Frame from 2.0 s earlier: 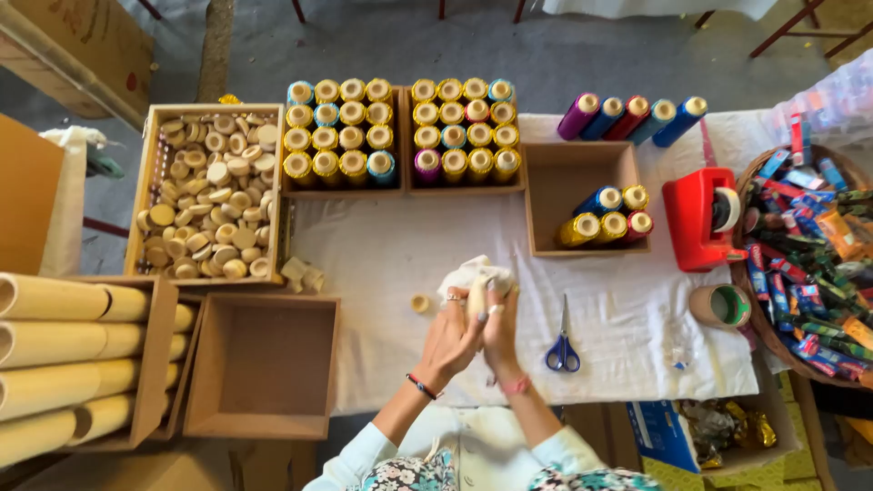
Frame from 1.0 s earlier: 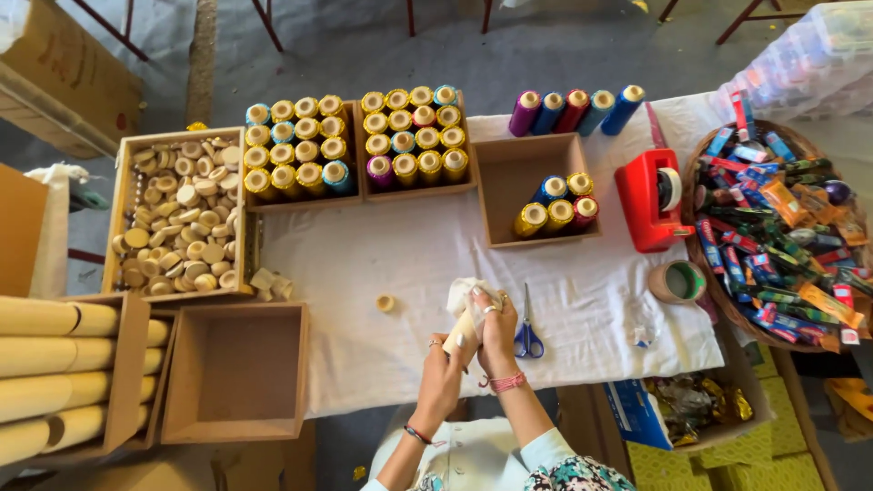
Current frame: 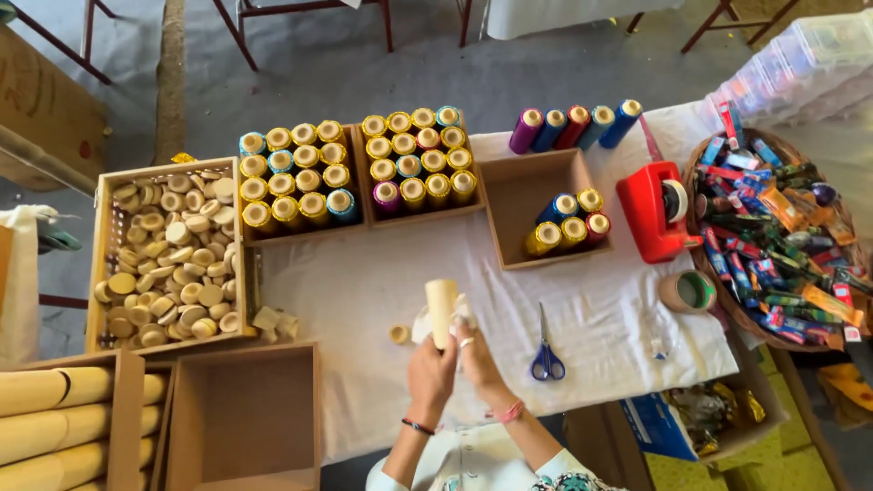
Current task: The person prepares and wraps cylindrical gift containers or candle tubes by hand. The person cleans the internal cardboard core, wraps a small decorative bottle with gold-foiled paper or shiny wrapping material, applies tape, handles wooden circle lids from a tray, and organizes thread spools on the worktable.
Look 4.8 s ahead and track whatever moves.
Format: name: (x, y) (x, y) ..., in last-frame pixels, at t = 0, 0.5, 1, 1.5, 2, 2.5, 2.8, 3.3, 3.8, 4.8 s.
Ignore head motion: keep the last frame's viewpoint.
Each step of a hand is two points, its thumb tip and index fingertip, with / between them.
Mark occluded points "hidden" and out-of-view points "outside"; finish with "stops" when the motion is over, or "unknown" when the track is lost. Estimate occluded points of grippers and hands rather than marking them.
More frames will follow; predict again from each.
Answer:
pale wooden tube: (442, 311) (464, 318) (459, 325) (457, 329) (447, 327) (465, 348) (478, 345) (479, 356) (481, 356) (480, 371)
white wiping cloth: (457, 319) (478, 308) (466, 313) (482, 316) (508, 299) (476, 310) (486, 304) (492, 306) (482, 311) (501, 313)
left hand: (454, 332)/(447, 344) (470, 341)/(465, 360) (455, 349)/(463, 339) (474, 343)/(459, 310) (465, 336)/(439, 313) (471, 361)/(464, 333) (490, 370)/(468, 336) (471, 365)/(493, 352) (490, 383)/(495, 363) (479, 353)/(493, 358)
right hand: (464, 322)/(453, 317) (474, 311)/(479, 294) (465, 329)/(468, 313) (487, 326)/(466, 320) (504, 325)/(501, 306) (479, 322)/(471, 317) (483, 314)/(484, 301) (497, 318)/(488, 300) (490, 319)/(477, 309) (501, 313)/(504, 311)

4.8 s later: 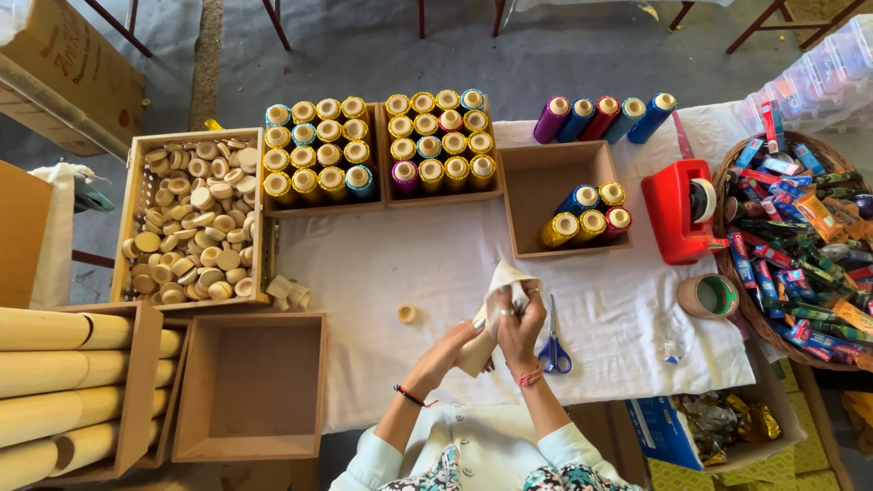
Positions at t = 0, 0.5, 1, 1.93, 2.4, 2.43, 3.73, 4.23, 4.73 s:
pale wooden tube: (477, 348) (423, 312) (457, 319) (456, 322) (436, 301) (438, 301) (434, 276) stops
white wiping cloth: (502, 289) (445, 314) (496, 315) (457, 354) (432, 313) (432, 311) (412, 308) (446, 317) (453, 309)
left hand: (477, 328)/(491, 335) (421, 300)/(438, 296) (458, 310)/(449, 315) (446, 282)/(449, 282) (417, 273)/(429, 290) (418, 273)/(429, 289) unknown
right hand: (502, 289)/(505, 288) (437, 350)/(442, 320) (487, 313)/(484, 296) (459, 322)/(446, 325) (441, 339)/(442, 320) (445, 335)/(447, 318) (423, 333)/(418, 321) (452, 338)/(453, 324) (457, 326)/(461, 309)

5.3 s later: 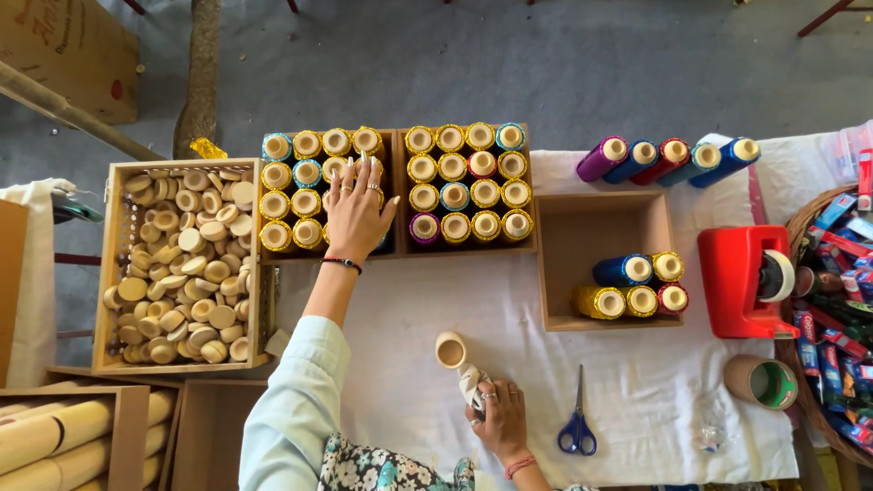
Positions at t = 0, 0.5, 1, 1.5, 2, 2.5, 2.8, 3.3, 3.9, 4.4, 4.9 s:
white wiping cloth: (473, 386) (474, 386) (496, 394) (506, 453) (506, 452) (516, 404) (517, 401) (488, 406) (479, 446) (490, 432) (504, 420)
small round wooden lid: hidden hidden hidden (481, 418) (475, 411) (467, 393) (483, 407) (509, 430) hidden hidden hidden
left hand: (396, 199)/(373, 161) (376, 205)/(349, 170) (475, 414)/(474, 383) (479, 443)/(493, 409) (473, 453)/(493, 415) (476, 444)/(477, 402) (478, 454)/(475, 430) outside/(510, 458) (459, 430)/(468, 405) (464, 421)/(481, 411) (490, 459)/(494, 448)
right hand: (472, 401)/(480, 383) (473, 406)/(482, 388) (502, 395)/(493, 385) (494, 478)/(501, 457) (498, 487)/(490, 467) (526, 446)/(509, 419) (496, 429)/(489, 413) (530, 412)/(510, 415) (480, 486)/(474, 450) (497, 450)/(496, 419) (514, 418)/(502, 411)

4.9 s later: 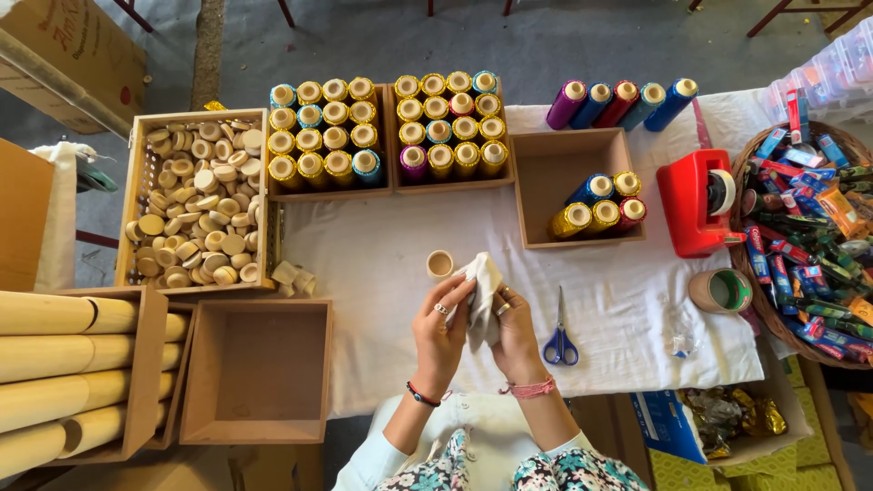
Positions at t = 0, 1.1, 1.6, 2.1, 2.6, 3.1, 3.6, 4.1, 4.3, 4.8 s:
white wiping cloth: (482, 293) (481, 315) (455, 311) (470, 299) (445, 313) (493, 332) (492, 298) (504, 277) stops
left hand: (467, 299)/(468, 281) (470, 318)/(465, 282) (457, 305)/(455, 282) (451, 297)/(453, 285) (437, 295)/(430, 286) (425, 317)/(399, 290) (406, 408)/(386, 388) outside outside outside
right hand: (490, 289)/(480, 286) (487, 299)/(478, 298) (469, 311)/(462, 301) (479, 302)/(476, 287) (467, 332)/(466, 322) (510, 351)/(512, 338) (505, 309)/(504, 291) (445, 386)/(424, 367) (381, 438)/(358, 423) outside

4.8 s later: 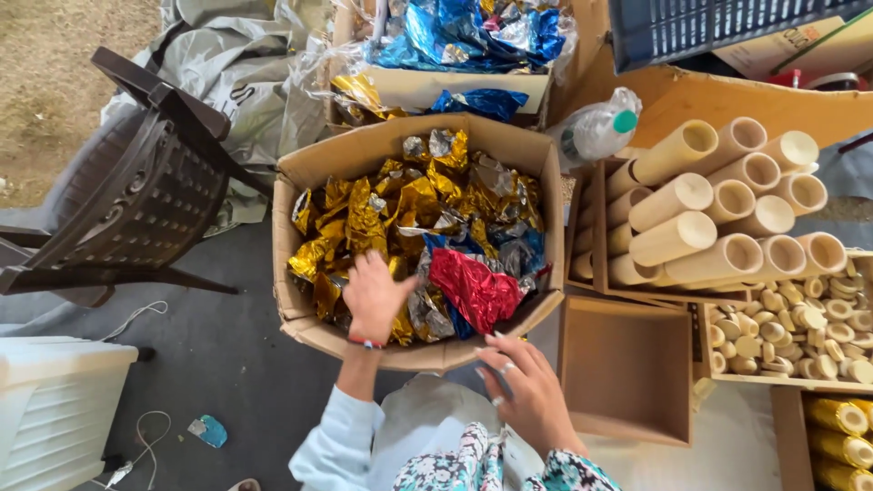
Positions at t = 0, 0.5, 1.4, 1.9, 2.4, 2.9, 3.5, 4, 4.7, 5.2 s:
gold foil sheet with silver backing: (445, 150) (445, 150) (445, 150) (445, 150) (439, 145) (455, 163) (651, 482) outside outside outside
gold foil sheet with silver backing: (367, 311) (346, 303) (385, 245) (404, 298) (398, 320) stops
crumpled silver foil sheet: (428, 308) (428, 308) (422, 326) (442, 329) (442, 319) (445, 333) stops
left hand: (413, 278)/(382, 260) (318, 302)/(318, 287) (363, 221)/(374, 217) (384, 252)/(379, 244) (444, 165)/(423, 144) (439, 193)/(426, 192) outside/(595, 478) outside outside outside
right hand: (483, 372)/(481, 352) (444, 330)/(447, 293) (441, 339)/(444, 315) (446, 330)/(470, 283) (446, 340)/(450, 324) (478, 331)/(474, 308) outside/(673, 487) outside outside outside

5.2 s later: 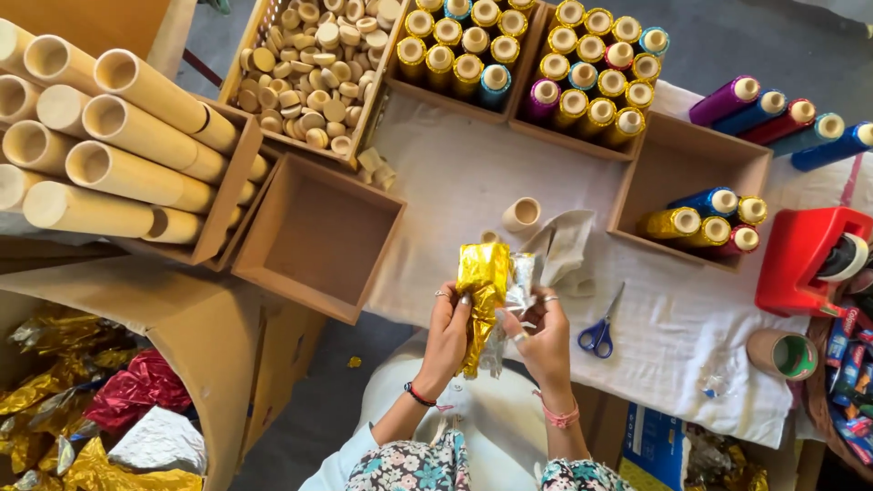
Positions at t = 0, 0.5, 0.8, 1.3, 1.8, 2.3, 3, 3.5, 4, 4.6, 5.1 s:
gold foil sheet with silver backing: (491, 297) (523, 282) (543, 307) (594, 305) (606, 311) (624, 310) (643, 349) (658, 353) (695, 361) (606, 312) (516, 305)
left hand: (473, 297)/(474, 285) (471, 296)/(475, 280) (485, 292)/(481, 277) (541, 313)/(500, 246) (492, 271)/(503, 269) (489, 265)/(488, 260) (603, 293)/(603, 285) (602, 317)/(618, 305) (586, 323)/(606, 308) (529, 246)/(533, 236) (429, 239)/(420, 228)
right hand: (511, 308)/(521, 287) (568, 295)/(566, 293) (578, 318)/(585, 308) (628, 326)/(641, 322) (662, 311)/(653, 309) (675, 308)/(666, 306) (620, 313)/(613, 307) (630, 301)/(622, 301) (724, 323)/(725, 326) (695, 341)/(696, 329) (535, 296)/(530, 296)

